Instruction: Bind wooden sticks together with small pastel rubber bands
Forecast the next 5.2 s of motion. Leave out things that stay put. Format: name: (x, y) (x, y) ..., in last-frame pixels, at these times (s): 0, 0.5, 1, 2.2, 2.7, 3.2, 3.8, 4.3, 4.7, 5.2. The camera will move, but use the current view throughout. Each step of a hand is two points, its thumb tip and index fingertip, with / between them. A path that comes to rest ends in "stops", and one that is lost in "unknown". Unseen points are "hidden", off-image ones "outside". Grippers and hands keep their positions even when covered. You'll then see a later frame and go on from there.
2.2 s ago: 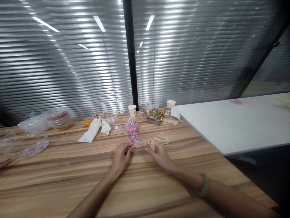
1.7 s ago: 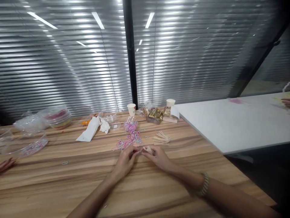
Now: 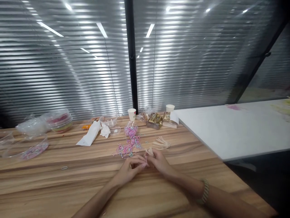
bundle of wooden sticks: (150, 153) (145, 159) (145, 156) (141, 163) (140, 164) (140, 163) (144, 153) (146, 153) (140, 164) (141, 155)
small pink rubber band: (146, 160) (140, 173) (135, 158) (139, 161) (139, 165) (139, 164) (142, 155) (143, 157) (137, 163) (140, 156)
left hand: (146, 165)/(149, 169) (142, 171)/(143, 174) (138, 155)/(139, 156) (144, 167)/(143, 159) (144, 170)/(141, 162) (144, 168)/(142, 161) (141, 157)/(143, 160) (141, 159)/(141, 166) (139, 154)/(142, 157) (141, 157)/(142, 163)
right hand: (144, 155)/(144, 157) (138, 165)/(139, 165) (143, 158)/(139, 161) (142, 164)/(144, 172) (144, 168)/(141, 170) (144, 165)/(141, 169) (143, 153)/(144, 160) (145, 151)/(144, 158) (144, 164)/(139, 165) (144, 157)/(145, 161)

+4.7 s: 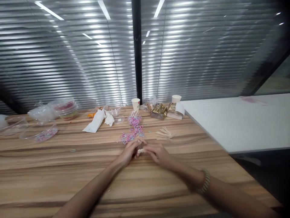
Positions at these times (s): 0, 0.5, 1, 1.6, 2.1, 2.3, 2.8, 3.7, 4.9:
bundle of wooden sticks: (142, 151) (144, 143) (142, 154) (145, 145) (144, 144) (147, 145) hidden hidden hidden
small pink rubber band: (140, 150) (143, 144) (142, 155) (145, 146) (143, 144) (144, 145) hidden hidden hidden
left hand: (141, 142)/(144, 145) (144, 145)/(145, 150) (143, 148)/(145, 153) (140, 141)/(140, 141) (144, 146)/(143, 141) (144, 147)/(143, 144) unknown
right hand: (146, 151)/(142, 152) (147, 145)/(147, 149) (148, 154)/(143, 155) (148, 147)/(145, 146) (147, 148)/(142, 146) (146, 149)/(143, 143) (150, 140)/(148, 137) (158, 136)/(156, 132) (161, 131)/(161, 129)

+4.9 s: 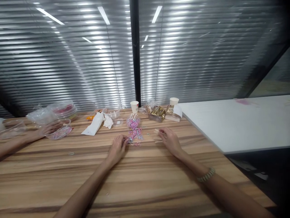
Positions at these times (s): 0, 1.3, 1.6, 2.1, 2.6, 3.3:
clear plastic bowl: (59, 130) (55, 130) (75, 118) (116, 123) (117, 131) (113, 131)
left hand: (128, 140)/(128, 141) (66, 137)/(68, 136) (75, 133)/(81, 129) (109, 135)/(115, 132) (110, 138)/(116, 139) (107, 136)/(111, 136)
right hand: (160, 133)/(159, 132) (159, 135)/(157, 135) (158, 136)/(156, 136) (157, 137)/(156, 136) stops

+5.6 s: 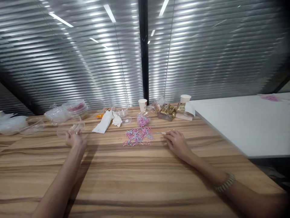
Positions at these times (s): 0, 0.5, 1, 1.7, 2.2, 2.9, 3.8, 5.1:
clear plastic bowl: (71, 127) (60, 129) stops
right hand: (167, 139)/(163, 137) (167, 138)/(165, 136) (167, 138)/(165, 135) (171, 131)/(172, 127) (173, 129)/(178, 129) (170, 134)/(170, 133) (168, 136)/(168, 134) (157, 144)/(155, 140)

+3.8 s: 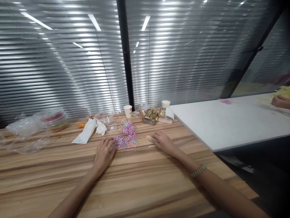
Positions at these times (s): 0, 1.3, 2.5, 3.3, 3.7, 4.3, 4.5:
bundle of wooden sticks: hidden (142, 152) (138, 159) (141, 151) (146, 149) (144, 154) (144, 157)
small pink rubber band: hidden hidden hidden hidden (115, 146) (136, 154) (136, 156)
left hand: (117, 145)/(117, 140) (137, 160)/(135, 159) (138, 163)/(138, 162) (115, 147)/(115, 147) (115, 146)/(115, 145) (133, 158)/(136, 155) (132, 157)/(136, 154)
right hand: (152, 140)/(152, 138) (141, 148)/(140, 145) (138, 162)/(132, 159) (142, 153)/(139, 153) (142, 150)/(144, 152) (139, 156)/(137, 155) (138, 157)/(136, 154)

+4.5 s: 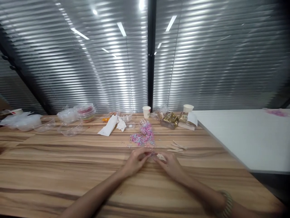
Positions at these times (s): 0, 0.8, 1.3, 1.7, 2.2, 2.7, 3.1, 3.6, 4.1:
bundle of wooden sticks: (161, 157) (160, 157) (163, 157) (160, 156) (158, 161) (160, 157) (160, 149) (155, 148) (153, 150)
small pink rubber band: (153, 154) (154, 155) (155, 160) (154, 165) (156, 169) (157, 164) (150, 147) (143, 149) (146, 151)
left hand: (150, 155)/(153, 152) (151, 158)/(156, 158) (154, 158)/(156, 160) (156, 171)/(158, 174) (157, 180)/(162, 177) (155, 168)/(159, 166) (147, 149)/(149, 147) (148, 150)/(147, 145) (149, 155)/(150, 148)
right hand: (155, 156)/(152, 152) (156, 158)/(153, 153) (158, 156)/(157, 157) (156, 158)/(157, 161) (159, 162)/(156, 164) (157, 159)/(158, 163) (158, 151)/(156, 146) (157, 152)/(155, 142) (156, 153)/(151, 151)

